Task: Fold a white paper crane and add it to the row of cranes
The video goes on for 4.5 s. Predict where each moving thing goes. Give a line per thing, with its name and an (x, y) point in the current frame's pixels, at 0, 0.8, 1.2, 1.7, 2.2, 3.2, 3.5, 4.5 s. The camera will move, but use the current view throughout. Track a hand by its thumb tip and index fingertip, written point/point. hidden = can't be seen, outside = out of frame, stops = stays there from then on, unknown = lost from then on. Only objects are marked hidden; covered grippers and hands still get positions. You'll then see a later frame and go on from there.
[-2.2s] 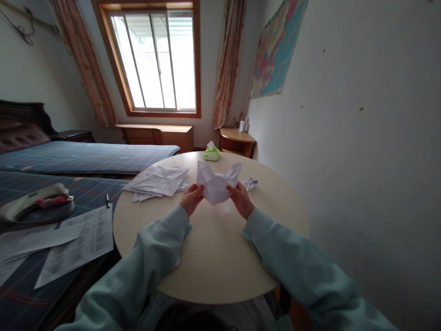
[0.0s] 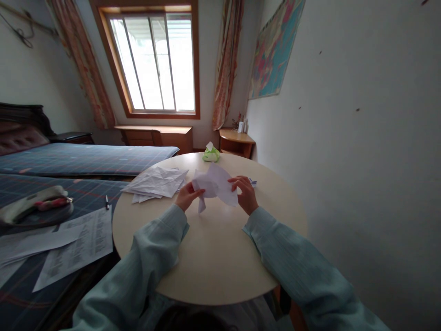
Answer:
white origami paper: (215, 185) (211, 186) (214, 182) (215, 186) (214, 183) (216, 196) (214, 199) (206, 186)
left hand: (206, 190)/(203, 185) (211, 203)/(210, 196) (207, 200)/(209, 192) (205, 190)/(202, 193) (206, 198)/(202, 189) (204, 199)/(200, 208) (207, 203)/(205, 208) (187, 187)/(187, 190)
right hand: (232, 189)/(232, 193) (220, 195)/(225, 195) (221, 199)/(224, 201) (226, 190)/(222, 187) (223, 195)/(228, 174) (231, 196)/(232, 208) (225, 212)/(221, 203) (251, 182)/(244, 181)

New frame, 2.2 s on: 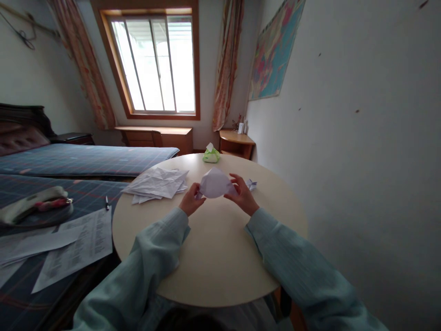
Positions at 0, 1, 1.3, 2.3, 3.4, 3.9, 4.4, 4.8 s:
white origami paper: (214, 184) (216, 197) (214, 200) (207, 187) (161, 183) stops
white origami paper: (252, 185) (252, 185) (252, 185) (252, 185) (249, 187) (249, 187) (250, 187) (226, 191)
left hand: (206, 199)/(202, 190) (204, 200)/(200, 209) (207, 205)/(206, 209) (187, 188)/(188, 191) (158, 187)/(153, 177) (172, 192)/(165, 187) (174, 189)/(172, 184) (197, 191)/(199, 189)
right hand: (224, 196)/(229, 175) (231, 197)/(232, 209) (226, 213)/(221, 204) (251, 183)/(244, 182) (257, 186)/(256, 179) (244, 188)/(242, 189) (246, 186)/(246, 178) (242, 184)/(232, 181)

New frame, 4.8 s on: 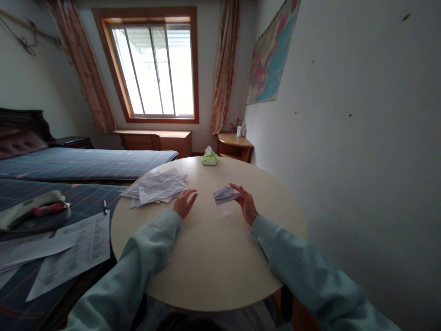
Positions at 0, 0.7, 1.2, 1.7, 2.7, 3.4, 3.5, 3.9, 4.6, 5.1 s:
white origami paper: (225, 195) (216, 201) (214, 194) (211, 200) (216, 204) (217, 199) (218, 198) (221, 203) (214, 202) (215, 203)
left hand: (196, 194)/(198, 192) (213, 204)/(210, 203) (211, 200)/(209, 199) (209, 197)/(208, 198) (215, 199)/(212, 201) (218, 200)/(218, 198) (218, 202)/(220, 200) (221, 208)/(223, 203) (218, 203)/(215, 199) (209, 194)/(210, 204)
right hand: (241, 187)/(230, 184) (219, 201)/(222, 185) (213, 208)/(211, 200) (211, 209)/(208, 209) (216, 202)/(220, 194) (212, 209)/(207, 205) (212, 209)/(206, 206) (213, 210)/(204, 212) (218, 200)/(220, 207) (220, 196)/(220, 202)

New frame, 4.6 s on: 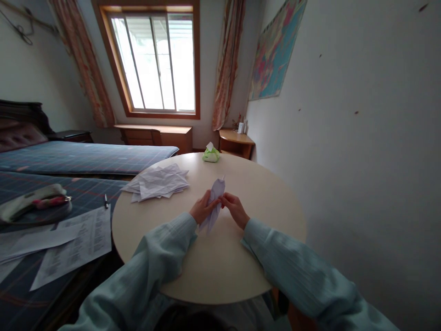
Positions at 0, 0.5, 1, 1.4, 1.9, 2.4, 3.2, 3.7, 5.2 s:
left hand: (219, 200)/(216, 196) (210, 191)/(211, 201) (210, 192)/(211, 196) (215, 199)/(211, 199) (212, 197)/(208, 198) (209, 192)/(203, 193) (209, 190)/(206, 194) (207, 189)/(206, 190) (204, 187)/(204, 190)
right hand: (219, 197)/(221, 204) (222, 193)/(222, 199) (218, 197)/(221, 199) (220, 196)/(222, 199) (216, 202)/(219, 194) (223, 198)/(223, 192) (219, 197)/(221, 199) (229, 190)/(230, 195) (231, 190)/(231, 195)

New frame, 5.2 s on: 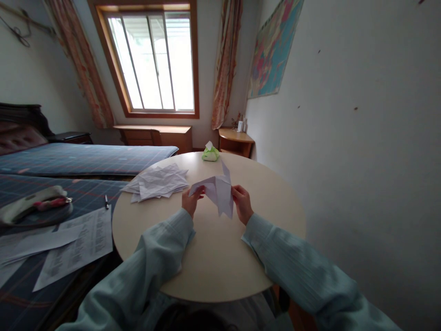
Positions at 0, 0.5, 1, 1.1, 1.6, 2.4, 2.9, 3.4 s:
white origami paper: (218, 191) (217, 196) (217, 195) (216, 197) (216, 198) (219, 198) (217, 198) (216, 201)
left hand: (204, 186)/(204, 188) (212, 197)/(206, 176) (206, 196)/(210, 188) (204, 196)/(209, 190) (203, 198)/(208, 193) (206, 195)/(207, 193) (202, 196)/(208, 190) (208, 196)/(211, 192)
right hand: (230, 188)/(231, 193) (224, 191)/(226, 196) (223, 191)/(223, 186) (221, 194)/(219, 187) (221, 195)/(221, 188) (231, 186)/(230, 188) (230, 188)/(231, 184) (228, 187)/(221, 188)

